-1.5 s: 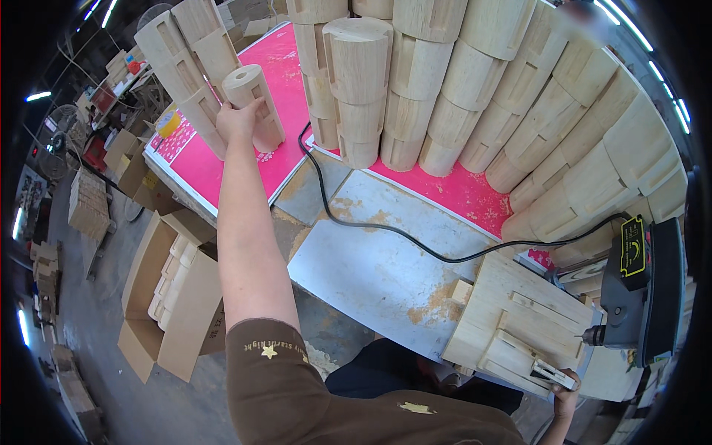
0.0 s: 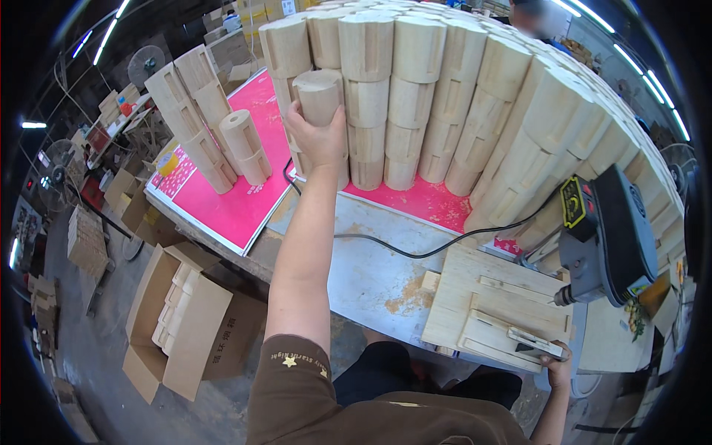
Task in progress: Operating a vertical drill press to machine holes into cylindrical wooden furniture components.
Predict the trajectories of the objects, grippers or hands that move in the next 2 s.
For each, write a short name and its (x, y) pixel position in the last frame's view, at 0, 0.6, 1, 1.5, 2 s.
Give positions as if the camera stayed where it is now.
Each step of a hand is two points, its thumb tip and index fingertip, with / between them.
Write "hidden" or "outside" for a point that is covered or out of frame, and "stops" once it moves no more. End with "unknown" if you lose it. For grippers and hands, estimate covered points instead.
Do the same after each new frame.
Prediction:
slotted wooden cylinder: (319, 98) (426, 287) (441, 314) (433, 303) (469, 312)
wooden jig with narrow guide bar: (535, 343) (526, 319) (530, 321) (529, 323) (523, 326)
left hand: (339, 109)/(290, 100) (446, 291)/(443, 268) (483, 326)/(481, 309) (486, 266)/(484, 270) (486, 267)/(496, 264)
right hand: (541, 361)/(547, 349) (548, 337)/(557, 321) (554, 330)/(559, 315) (552, 332)/(557, 319) (541, 339)/(546, 324)

